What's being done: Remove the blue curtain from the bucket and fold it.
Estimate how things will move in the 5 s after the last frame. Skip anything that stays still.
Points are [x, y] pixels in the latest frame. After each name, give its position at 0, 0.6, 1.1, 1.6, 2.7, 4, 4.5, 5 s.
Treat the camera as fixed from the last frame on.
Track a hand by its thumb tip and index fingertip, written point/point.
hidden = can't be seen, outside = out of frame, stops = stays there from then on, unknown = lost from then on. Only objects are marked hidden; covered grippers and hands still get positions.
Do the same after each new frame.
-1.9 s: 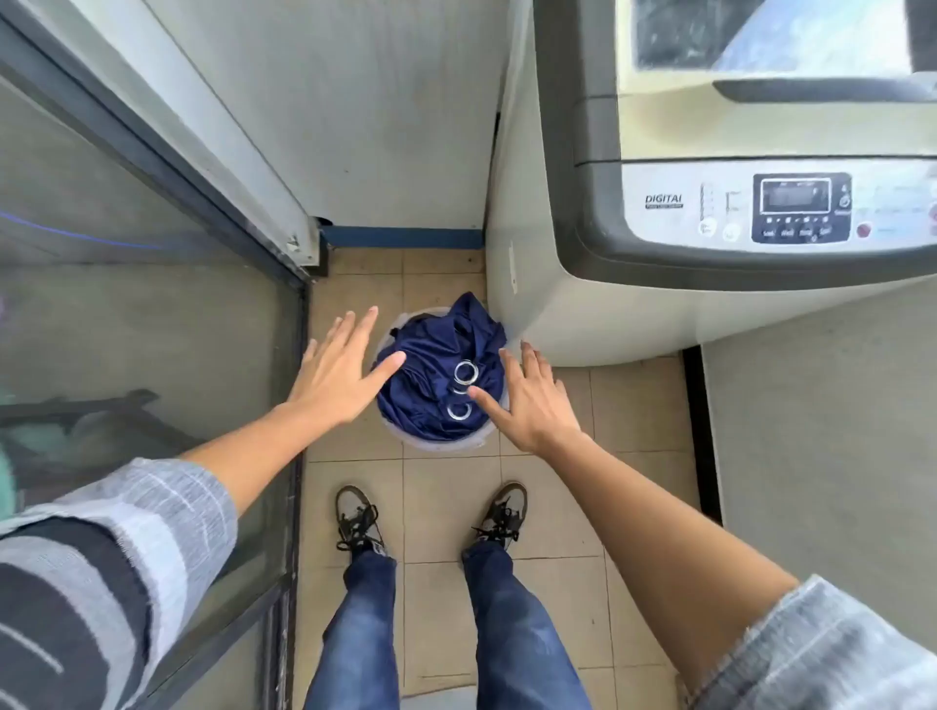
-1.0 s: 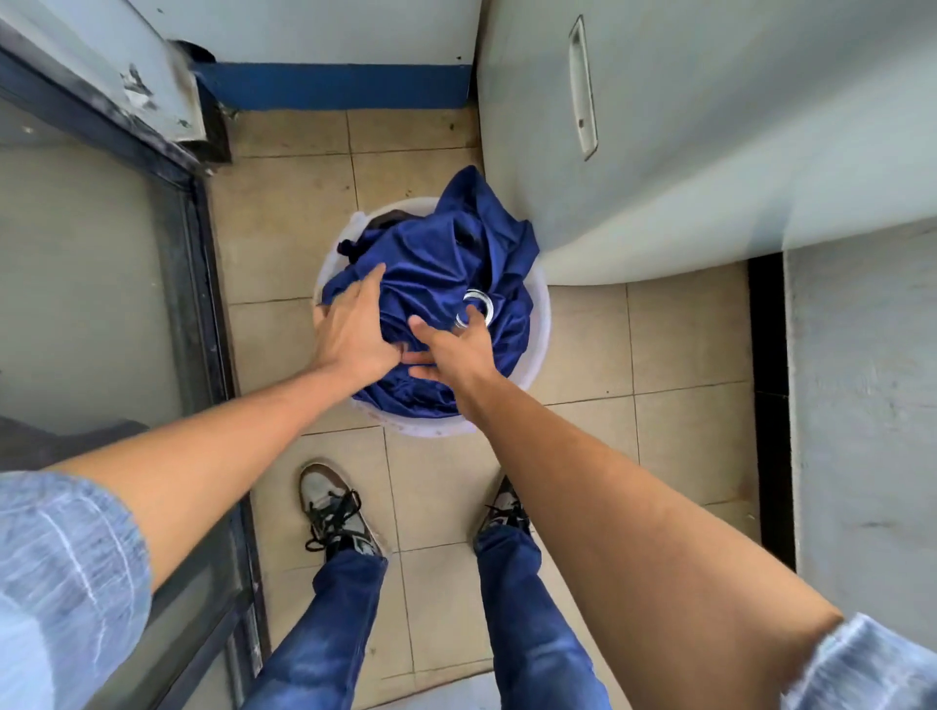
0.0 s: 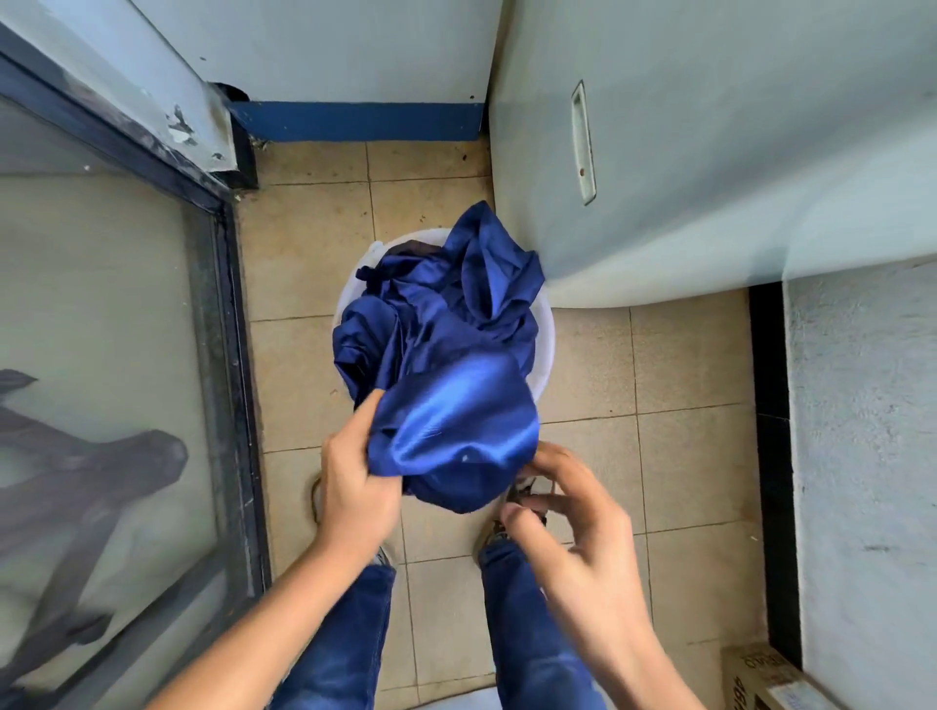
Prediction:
right hand: [515, 516]/[507, 459] outside unknown

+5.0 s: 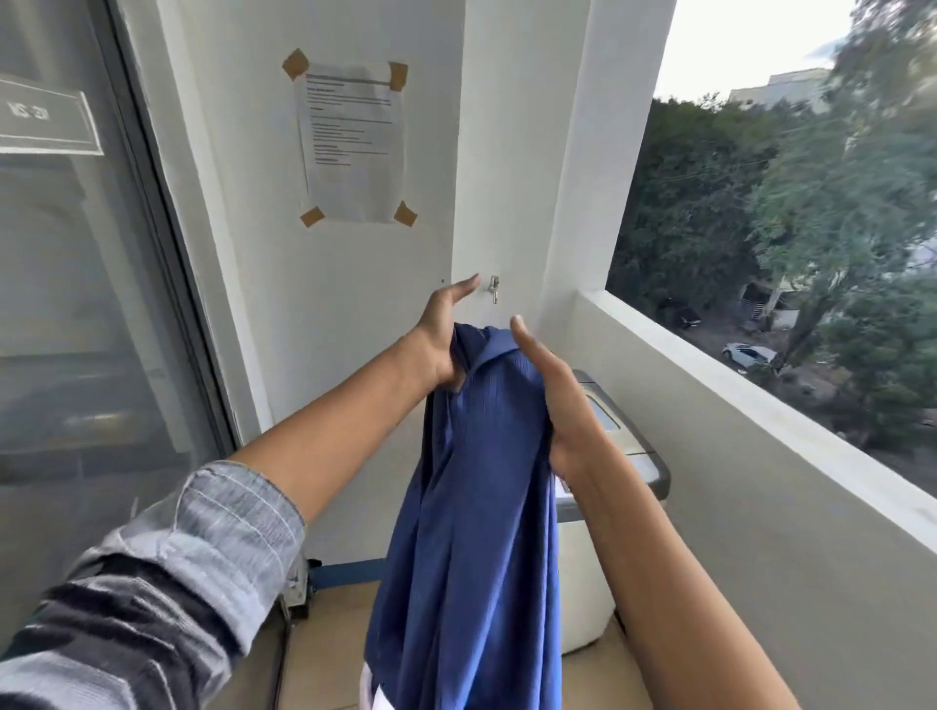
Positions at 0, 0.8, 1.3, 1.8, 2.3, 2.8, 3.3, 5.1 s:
blue curtain with metal eyelets: [476, 512] [455, 490] [453, 525] [449, 493] [453, 492] [478, 527] [443, 598] outside
left hand: [495, 281]/[509, 333] [506, 322]/[513, 336] [544, 301]/[547, 313] [480, 244]/[496, 290] [431, 399]/[477, 395] [483, 469]/[495, 439] [473, 482]/[480, 489] outside
right hand: [509, 322]/[482, 353] [466, 416]/[455, 390] [456, 437]/[536, 349] [439, 433]/[461, 392] [494, 332]/[481, 341] [510, 359]/[494, 386] [513, 437]/[509, 433] outside

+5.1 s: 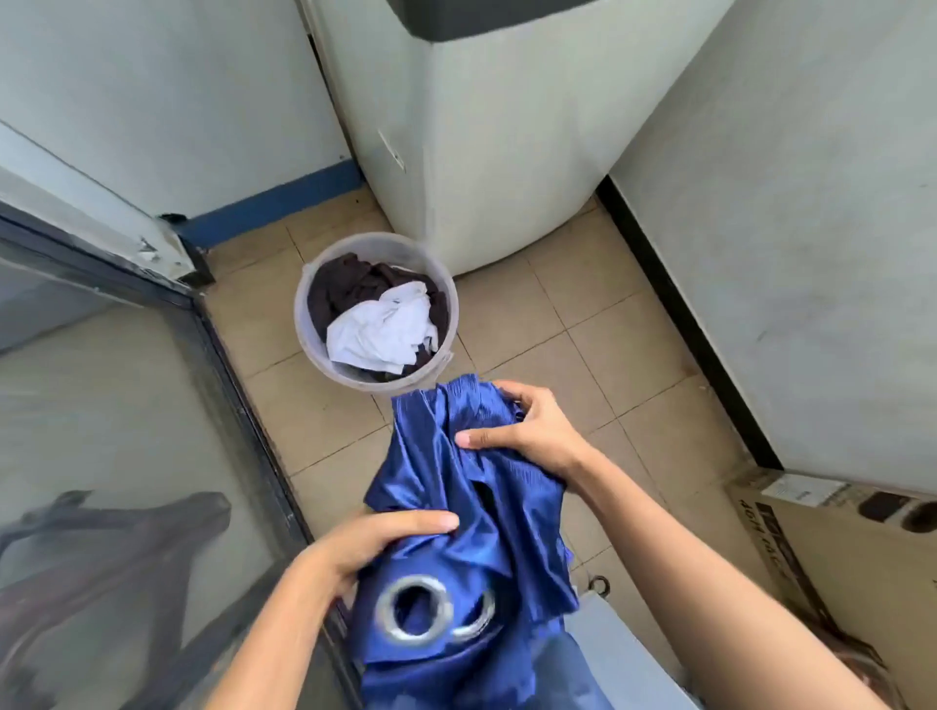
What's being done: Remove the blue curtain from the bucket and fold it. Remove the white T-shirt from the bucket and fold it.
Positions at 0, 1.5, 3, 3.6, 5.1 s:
blue curtain with metal eyelets: [466, 542] [435, 434] [434, 445] [434, 445] hidden
white T-shirt: [382, 329] [382, 329] [385, 313] outside hidden
left hand: [454, 545]/[462, 522] [433, 472]/[426, 446] [375, 320]/[378, 249] unknown
right hand: [461, 440]/[466, 397] [431, 452]/[432, 455] [389, 281]/[363, 295] unknown

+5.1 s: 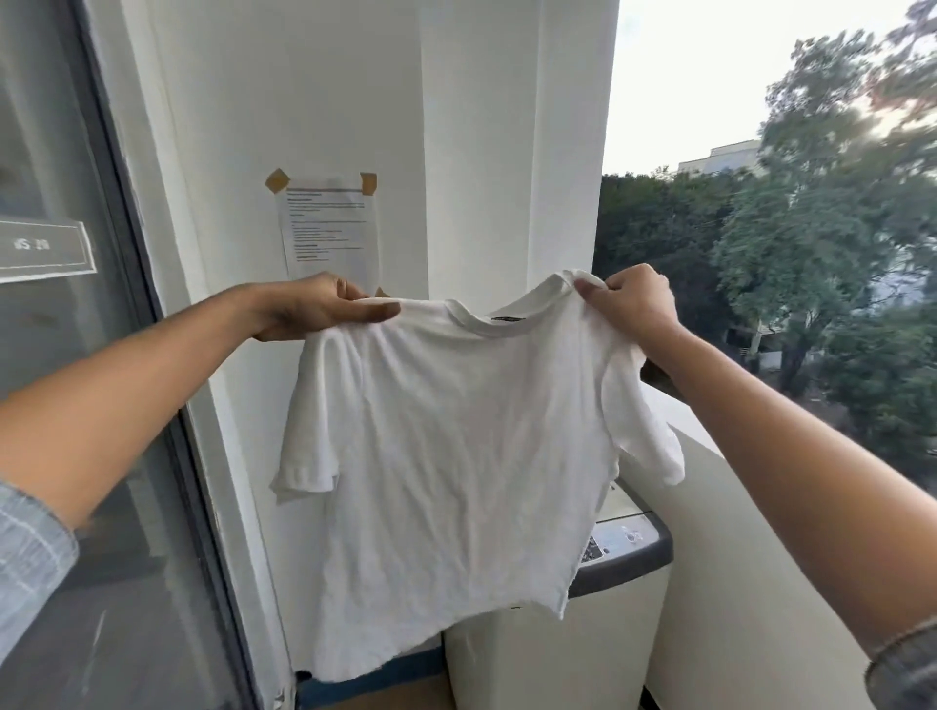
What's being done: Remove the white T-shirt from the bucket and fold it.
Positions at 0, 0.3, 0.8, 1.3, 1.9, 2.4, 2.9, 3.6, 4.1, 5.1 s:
white T-shirt: [468, 461] [457, 474] [491, 400] [435, 426] [463, 432] [469, 447] [530, 469] [557, 536] [592, 603] outside
left hand: [397, 314]/[385, 337] [431, 254]/[426, 288] [495, 276]/[490, 209] [441, 215]/[436, 196] [369, 304]/[343, 333] [490, 268]/[530, 311] [558, 438]/[546, 418] [559, 445]/[573, 459] [625, 569]/[612, 556] outside
right hand: [582, 279]/[620, 308] [544, 268]/[535, 284] [500, 240]/[496, 217] [414, 462]/[455, 381] [457, 356]/[481, 366] [481, 305]/[501, 310] [549, 327]/[555, 321] [576, 543]/[556, 435] [636, 605]/[634, 574] outside

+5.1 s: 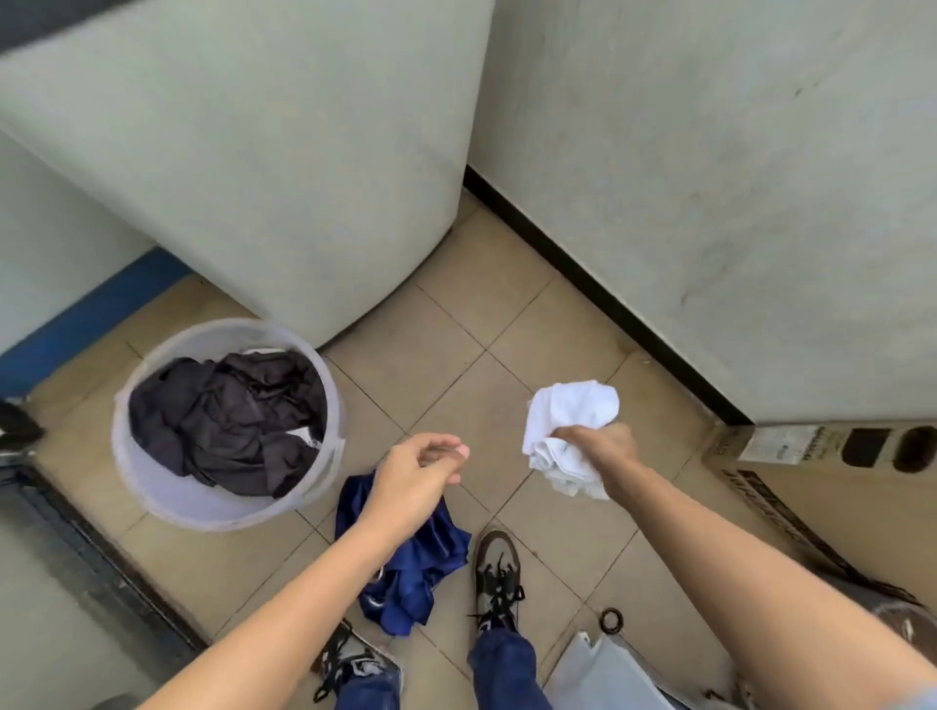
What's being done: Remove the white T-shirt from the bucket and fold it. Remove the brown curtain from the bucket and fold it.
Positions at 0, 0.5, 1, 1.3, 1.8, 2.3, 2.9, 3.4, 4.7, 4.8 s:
white T-shirt: [571, 432] [552, 414] [528, 420] [540, 419] [540, 419] [540, 419] [540, 419] hidden hidden hidden
brown curtain: [230, 419] [230, 419] [230, 419] [230, 419] [230, 419] [226, 427] [42, 511] hidden hidden hidden
left hand: [466, 448]/[465, 444] [481, 433]/[480, 428] [446, 440]/[452, 431] [353, 455]/[372, 436] [222, 467]/[235, 456] [180, 518]/[183, 509] [113, 597]/[137, 498] unknown
right hand: [554, 440]/[573, 440] [536, 422]/[568, 411] [521, 446]/[543, 422] [450, 433]/[464, 412] [275, 450]/[273, 420] [275, 487]/[285, 479] [78, 622]/[116, 661] unknown

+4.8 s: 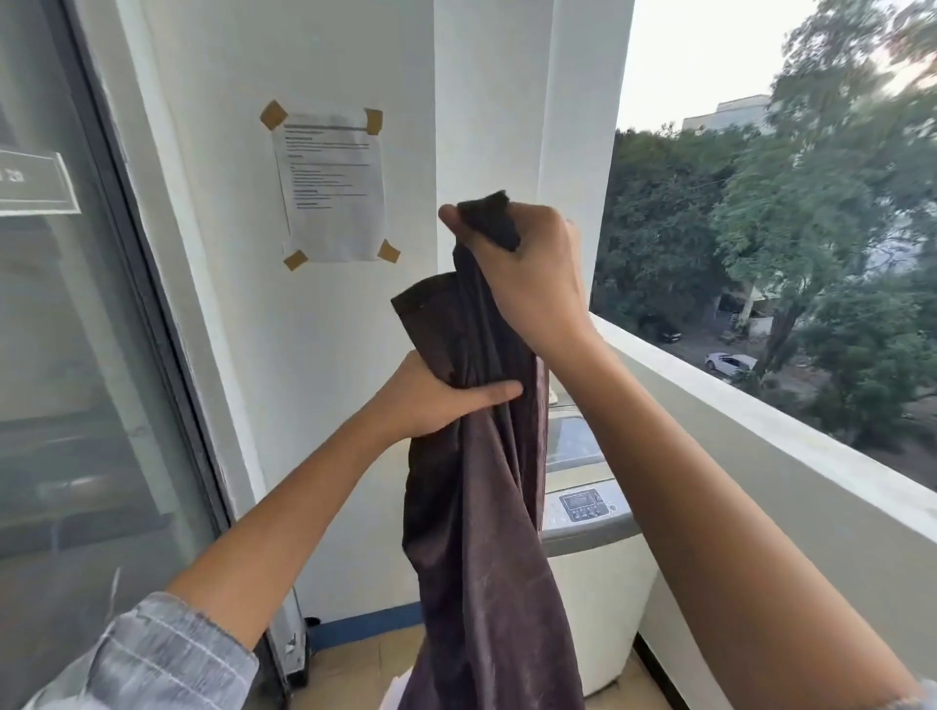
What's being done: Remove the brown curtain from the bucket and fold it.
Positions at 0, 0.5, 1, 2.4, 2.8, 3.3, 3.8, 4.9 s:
brown curtain: [483, 476] [440, 406] [433, 426] [458, 408] [464, 405] [513, 403] [506, 411] [471, 349]
left hand: [527, 387]/[468, 333] [423, 284]/[402, 271] [417, 274]/[397, 262] [462, 263]/[444, 269] [438, 246]/[429, 257] [491, 291]/[497, 284] [530, 304]/[469, 263] [495, 275]/[469, 256]
right hand: [445, 210]/[448, 239] [336, 557]/[380, 509] [480, 468]/[473, 432] [513, 348]/[507, 356] [526, 433]/[545, 444] [570, 232]/[569, 219] [533, 196]/[510, 197] [520, 169]/[515, 180]

